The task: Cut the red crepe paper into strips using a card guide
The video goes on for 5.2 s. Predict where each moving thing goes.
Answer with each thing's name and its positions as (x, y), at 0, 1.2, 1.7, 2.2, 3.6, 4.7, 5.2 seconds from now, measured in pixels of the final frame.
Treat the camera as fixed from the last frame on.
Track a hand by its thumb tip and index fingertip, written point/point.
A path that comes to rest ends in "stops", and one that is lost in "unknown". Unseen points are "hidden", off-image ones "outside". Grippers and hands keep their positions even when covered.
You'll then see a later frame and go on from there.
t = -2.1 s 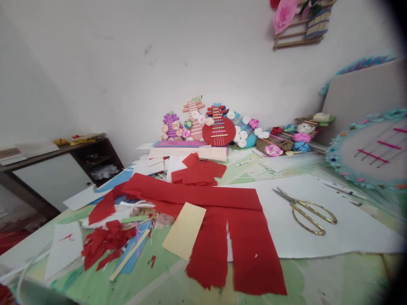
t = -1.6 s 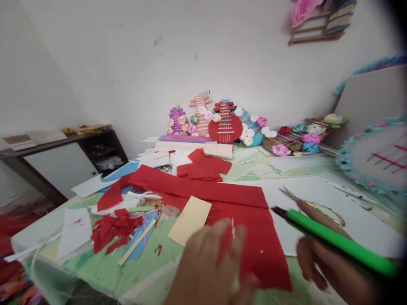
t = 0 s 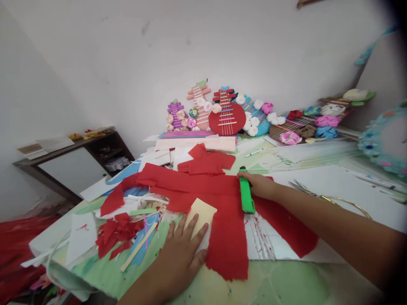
green utility knife: (245, 192) (273, 210) (276, 207) (288, 160) (252, 175) (313, 188) (318, 261)
pale yellow card: (198, 223) (179, 232) (176, 238) stops
large red crepe paper sheet: (219, 195) (226, 197) (226, 194) (229, 200) (223, 202) (231, 202) (234, 206)
left hand: (204, 250)/(208, 226) (189, 237)/(187, 217) (253, 251)/(242, 215) (274, 271)/(253, 223) (279, 275)/(262, 233) (270, 257)/(254, 222) (269, 257)/(253, 222)
right hand: (248, 188)/(236, 177) (274, 204)/(258, 191) (277, 204)/(260, 190) (264, 165)/(254, 164) (227, 185)/(228, 184) (271, 181)/(264, 171) (298, 244)/(283, 240)

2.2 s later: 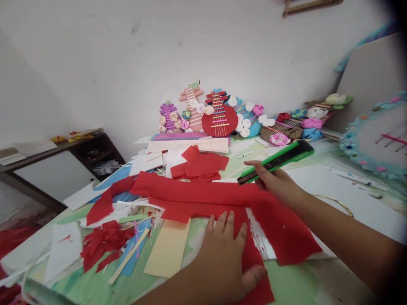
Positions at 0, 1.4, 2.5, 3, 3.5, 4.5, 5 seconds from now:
green utility knife: (277, 162) (244, 176) (300, 188) (306, 258) (260, 207) (291, 240) (316, 268)
left hand: (266, 272)/(246, 225) (271, 275)/(255, 233) (262, 258)/(247, 223) (261, 258)/(246, 223) (262, 267)/(250, 230) (263, 261)/(250, 227) (263, 261)/(251, 226)
right hand: (255, 167)/(246, 166) (220, 187)/(221, 186) (262, 182)/(256, 172) (288, 243)/(275, 240) (255, 190)/(243, 184) unknown

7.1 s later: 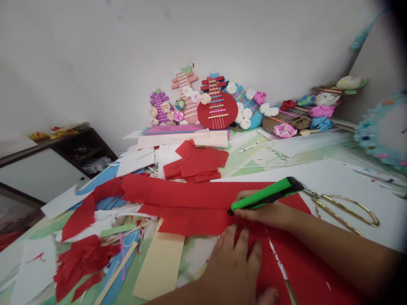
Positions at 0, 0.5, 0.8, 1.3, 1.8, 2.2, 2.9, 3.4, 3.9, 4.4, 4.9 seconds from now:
green utility knife: (266, 195) (263, 195) (264, 196) (267, 195) (266, 195) (267, 193) (266, 194) (266, 194) (270, 195) (271, 189) (270, 184)
left hand: (277, 294)/(259, 243) (279, 295)/(258, 243) (278, 296)/(259, 243) (277, 295)/(259, 244) (277, 293)/(259, 243) (277, 294)/(259, 242) (276, 292)/(260, 243) (278, 293)/(259, 243) (277, 294)/(259, 243) (233, 233)/(232, 217) outside/(167, 266)
right hand: (235, 212)/(238, 212) (235, 213)/(239, 215) (235, 215)/(238, 216) (238, 213)/(238, 213) (237, 213)/(239, 214) (236, 212)/(239, 214) (236, 212)/(239, 213) (236, 214)/(241, 216) (237, 211)/(239, 215) (239, 207)/(235, 205) (241, 199)/(240, 202)

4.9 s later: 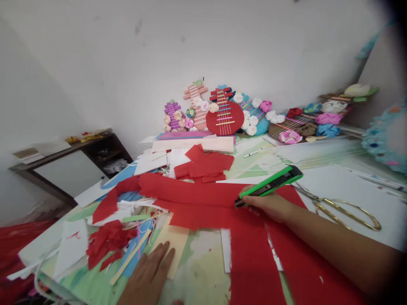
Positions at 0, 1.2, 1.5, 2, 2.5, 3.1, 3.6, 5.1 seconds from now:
green utility knife: (270, 185) (274, 181) (274, 179) (276, 177) (277, 178) (277, 177) hidden (275, 178)
pale yellow card: (169, 244) (218, 225) (233, 235) (246, 251) (250, 255) (239, 252) (261, 244) (264, 250)
left hand: (173, 291)/(176, 252) (209, 209)/(204, 191) (221, 224)/(218, 209) (253, 276)/(251, 232) (255, 257)/(244, 220) (235, 246)/(221, 227) (240, 210)/(242, 216) (249, 231)/(249, 230)
right hand: (242, 197)/(242, 201) (246, 189)/(244, 194) (249, 183)/(246, 190) (252, 178)/(251, 184) stops

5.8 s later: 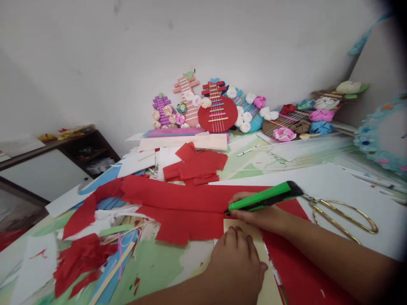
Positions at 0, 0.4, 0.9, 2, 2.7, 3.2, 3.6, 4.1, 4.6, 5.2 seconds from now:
right hand: (233, 214)/(231, 211) (231, 215)/(233, 216) (232, 214)/(236, 218) (233, 215)/(235, 219) (235, 214)/(237, 218) (233, 216)/(236, 219) (235, 212)/(239, 216) (236, 217)/(239, 220) (236, 217)/(238, 220) (237, 214)/(241, 218)

